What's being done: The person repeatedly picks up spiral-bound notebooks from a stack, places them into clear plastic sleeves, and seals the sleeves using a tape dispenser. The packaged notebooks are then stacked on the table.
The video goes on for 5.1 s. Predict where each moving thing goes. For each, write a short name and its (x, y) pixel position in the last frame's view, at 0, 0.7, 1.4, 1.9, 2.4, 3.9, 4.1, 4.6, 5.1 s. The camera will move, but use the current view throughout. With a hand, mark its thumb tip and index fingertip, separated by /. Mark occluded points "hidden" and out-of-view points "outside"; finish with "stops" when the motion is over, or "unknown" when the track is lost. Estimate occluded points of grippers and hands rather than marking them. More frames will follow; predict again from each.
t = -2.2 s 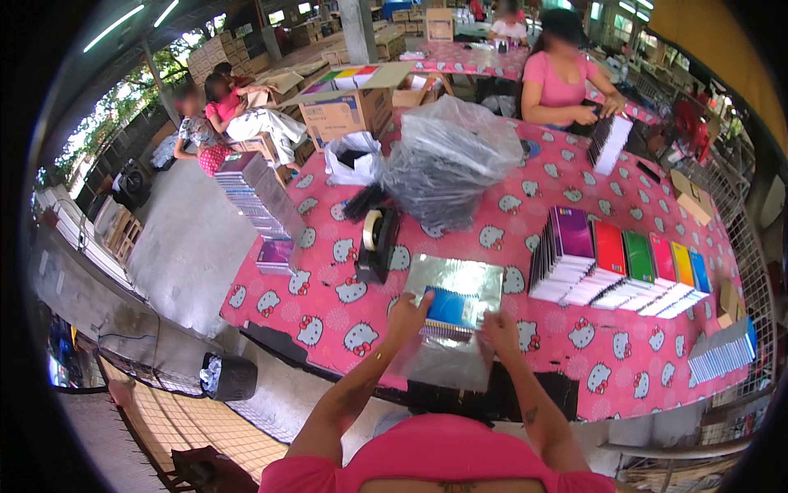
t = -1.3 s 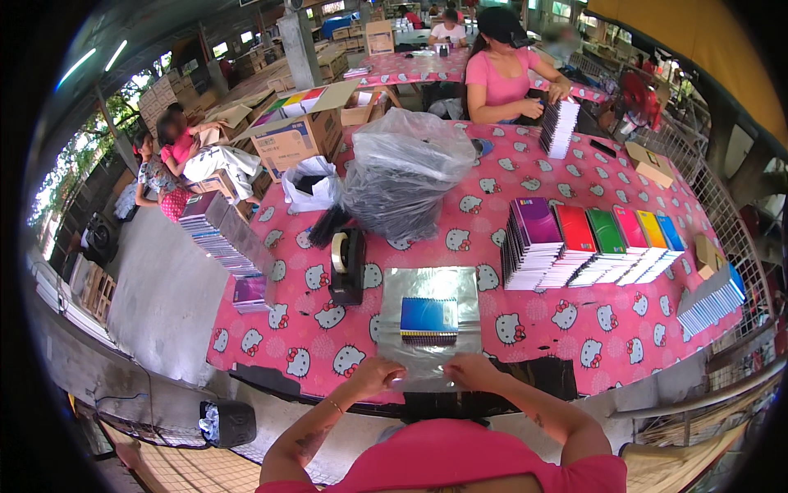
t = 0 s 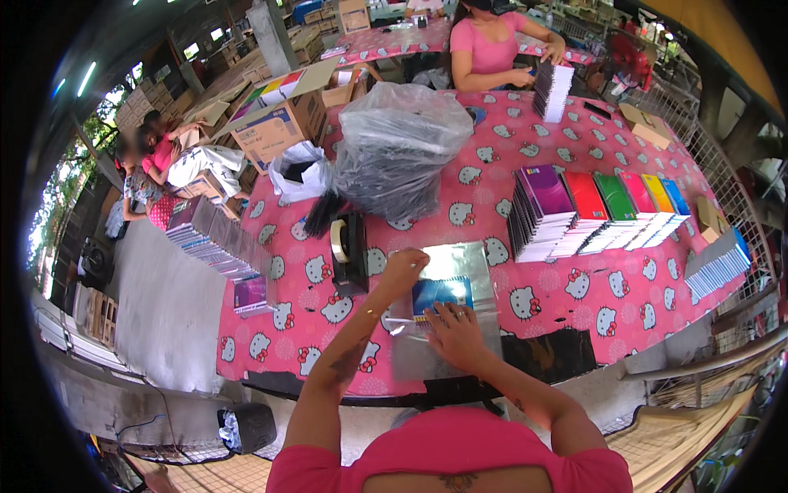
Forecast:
clear plastic sleeve: (441, 296) (441, 292) (442, 302) (441, 303) (443, 304) (440, 306) (438, 302) (446, 304) (442, 312)
left hand: (427, 266)/(424, 262) (439, 276)/(444, 269) (440, 311)/(442, 294) (446, 317)/(445, 293) (377, 300)/(365, 291) (439, 305)/(419, 314) (444, 316)/(429, 309) (418, 307)/(416, 292) (340, 277)/(340, 275)
right hand: (433, 335)/(432, 311) (437, 337)/(433, 315) (458, 317)/(454, 294) (461, 312)/(458, 287) (457, 323)/(458, 299) (449, 327)/(451, 307) (448, 306)/(449, 285) (466, 253)/(457, 261) (435, 311)/(433, 292)

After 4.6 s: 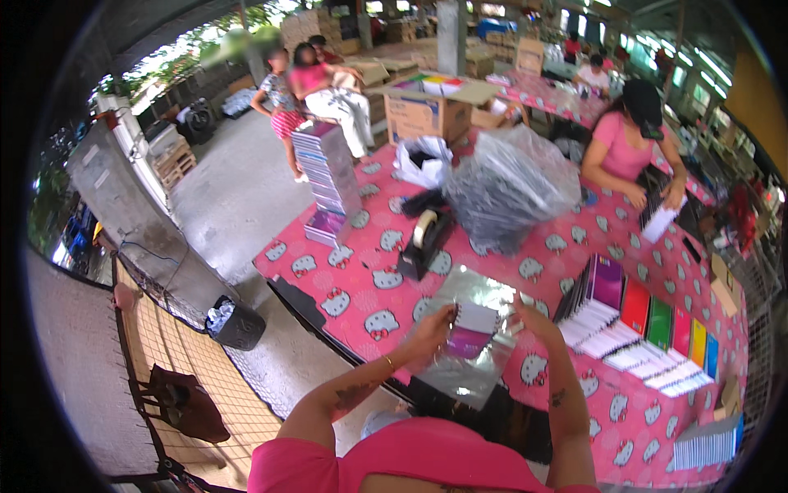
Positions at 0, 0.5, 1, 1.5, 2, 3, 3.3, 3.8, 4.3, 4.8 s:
clear plastic sleeve: (472, 330) (465, 324) (458, 322) (470, 325) stops
left hand: (449, 318)/(454, 306) (405, 256)/(405, 255) (439, 298)/(448, 289) (471, 306)/(480, 305) (484, 312)/(490, 274) (467, 323)/(472, 309) (475, 315)/(473, 298) (408, 250)/(407, 252) (468, 302)/(467, 296) (488, 303)/(490, 293)
right hand: (513, 297)/(503, 302) (461, 318)/(469, 304) (446, 321)/(458, 306) (519, 297)/(523, 286) (473, 346)/(477, 325) (479, 331)/(482, 315) (483, 320)/(492, 304) (484, 320)/(492, 308) (484, 320)/(494, 306) (491, 322)/(504, 304)

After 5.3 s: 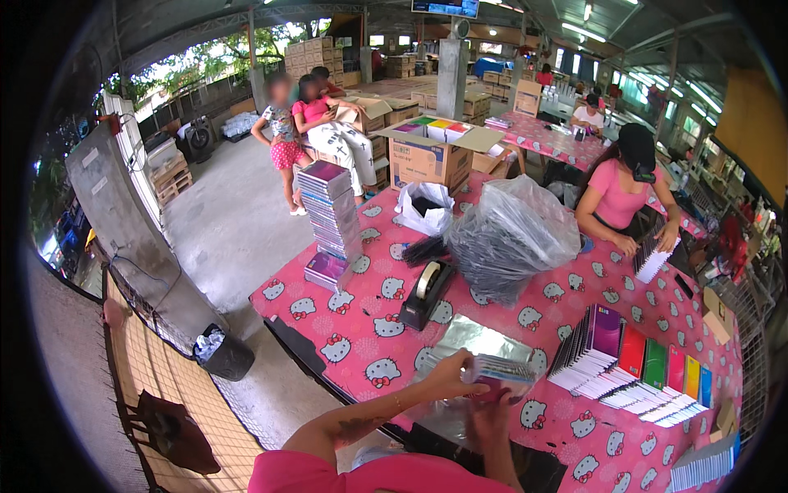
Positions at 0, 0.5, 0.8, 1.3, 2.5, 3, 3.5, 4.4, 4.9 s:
stack of spiral notebooks with blue and purple covers: (499, 376) (483, 397) (481, 390) (474, 392) (478, 387) (478, 394) (476, 398) (480, 399) (477, 391)
clear plastic sleeve: (499, 376) (483, 397) (481, 390) (474, 392) (478, 387) (481, 392) (478, 394) (483, 397) (477, 391)
left hand: (483, 390)/(472, 361) (435, 326)/(432, 315) (412, 305)/(411, 302) (439, 344)/(443, 339) (475, 366)/(482, 363) (497, 382)/(511, 368) (489, 373)/(496, 364) (494, 381)/(492, 369) (417, 307)/(409, 300)
right hand: (491, 395)/(486, 385) (496, 392)/(502, 375) (491, 381)/(498, 369) (470, 383)/(478, 381) (481, 391)/(498, 368) (477, 414)/(483, 391) (499, 380)/(508, 366) stops

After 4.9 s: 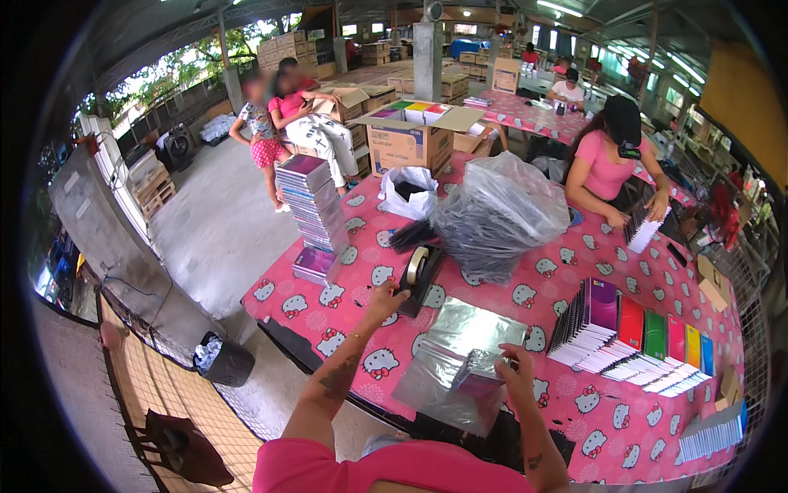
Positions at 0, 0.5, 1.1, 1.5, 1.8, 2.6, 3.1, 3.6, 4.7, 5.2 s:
stack of spiral notebooks with blue and purple covers: (479, 375) (484, 376) (482, 380) (480, 375) (452, 372) (315, 252) (311, 252) stops
clear plastic sleeve: (479, 375) (484, 376) (482, 380) (480, 375) (452, 372) (315, 252) (311, 252) stops
yellow spiral notebook: hidden hidden hidden hidden hidden hidden hidden hidden (702, 348) (691, 406)
left hand: (411, 293)/(403, 287) (391, 299)/(388, 300) (491, 360)/(493, 350) (463, 356)/(470, 340) (436, 374)/(432, 343) (314, 253)/(301, 261) (315, 255)/(303, 272) (313, 249)/(302, 264) (675, 382)/(687, 360) (694, 393)/(690, 387)
right hand: (498, 365)/(503, 349) (500, 366)/(508, 347) (500, 367)/(511, 346) (491, 382)/(521, 352) (470, 382)/(497, 349) (488, 405)/(497, 395) (485, 401)/(493, 392) (488, 397)/(497, 389) (686, 382)/(711, 355) (629, 441)/(635, 429)

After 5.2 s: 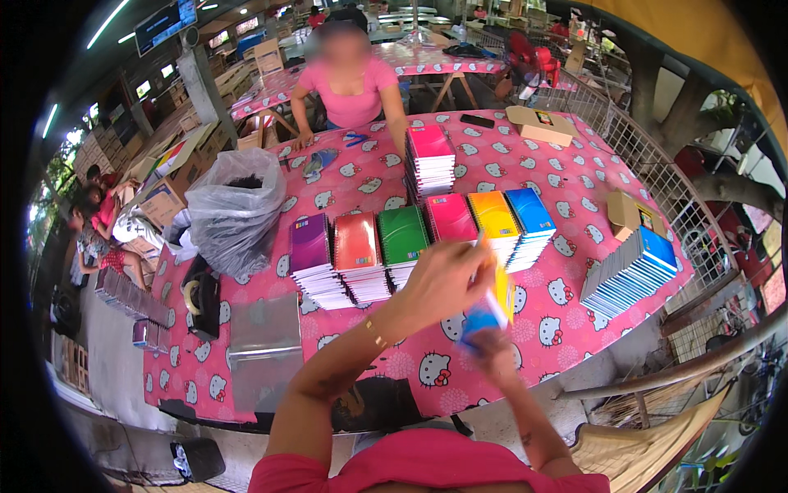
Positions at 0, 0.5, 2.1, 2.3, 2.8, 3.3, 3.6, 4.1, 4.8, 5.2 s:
stack of assorted spiral notebooks: (484, 320) (442, 357) (442, 357) (437, 359) (435, 347) (435, 353) (408, 367) (277, 373) (269, 376) (270, 375)
yellow spiral notebook: (499, 293) (434, 357) (434, 357) hidden hidden hidden hidden hidden hidden hidden
pink spiral notebook: hidden hidden (445, 235) (436, 350) (434, 338) hidden hidden hidden hidden hidden
purple spiral notebook: (309, 242) (309, 242) (309, 242) (309, 242) (303, 243) (438, 349) (412, 363) hidden hidden hidden
left hand: (493, 275)/(481, 270) (418, 272)/(418, 251) (426, 262)/(436, 244) (413, 373)/(429, 359) (294, 253)/(278, 249) (423, 338)/(409, 313) (393, 365)/(385, 342) (283, 396)/(268, 364) (267, 393)/(248, 353) (275, 390)/(254, 355)
right hand: (485, 345)/(479, 331) (469, 254)/(460, 234) (512, 275)/(510, 262) (472, 348)/(470, 337) (447, 340)/(462, 316) (459, 331)/(462, 325) (415, 348)/(417, 339) (289, 387)/(299, 341) (283, 393)/(292, 355) (282, 387)/(289, 353)

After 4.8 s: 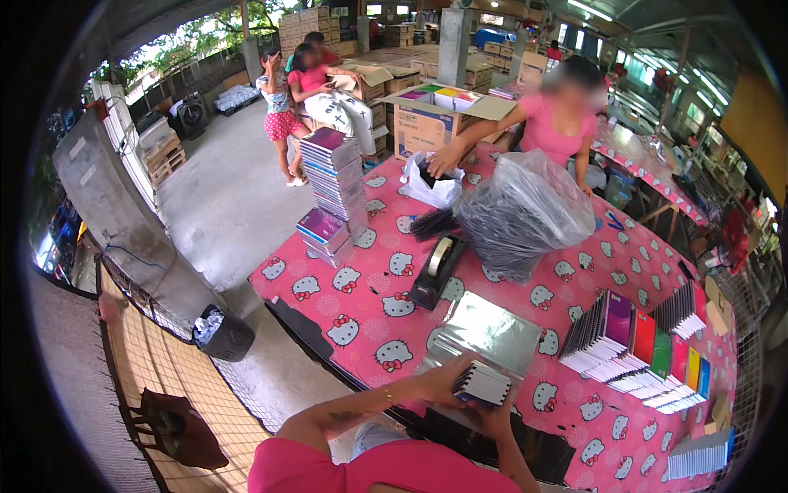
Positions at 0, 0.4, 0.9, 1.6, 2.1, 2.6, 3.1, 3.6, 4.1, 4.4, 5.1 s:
stack of assorted spiral notebooks: (483, 386) (479, 384) (482, 358) (480, 358) (480, 358) (480, 358) (482, 356) (480, 355) (479, 351) (483, 351) (480, 357)
clear plastic sleeve: (480, 348) (480, 348) (480, 348) (467, 377) (469, 375) (482, 359) (486, 350) (483, 352) (484, 351) (489, 357) (483, 359)
left hand: (477, 402)/(481, 354) (485, 403)/(489, 361) (485, 346)/(455, 345) (423, 386)/(425, 379) (425, 390)/(432, 382) (430, 337)/(433, 339) (490, 309)/(489, 305) (490, 318)/(492, 311) (491, 316)/(494, 311) (478, 344)/(485, 342) (477, 368)/(486, 354)
right hand: (469, 403)/(501, 375) (469, 396)/(498, 371) (498, 365)/(499, 367) (483, 411)/(483, 405) (478, 411)/(480, 407) (505, 383)/(510, 373) (460, 380)/(474, 362) (463, 380)/(473, 361) (463, 379)/(472, 360) (457, 378)/(470, 360) (473, 382)/(488, 359)

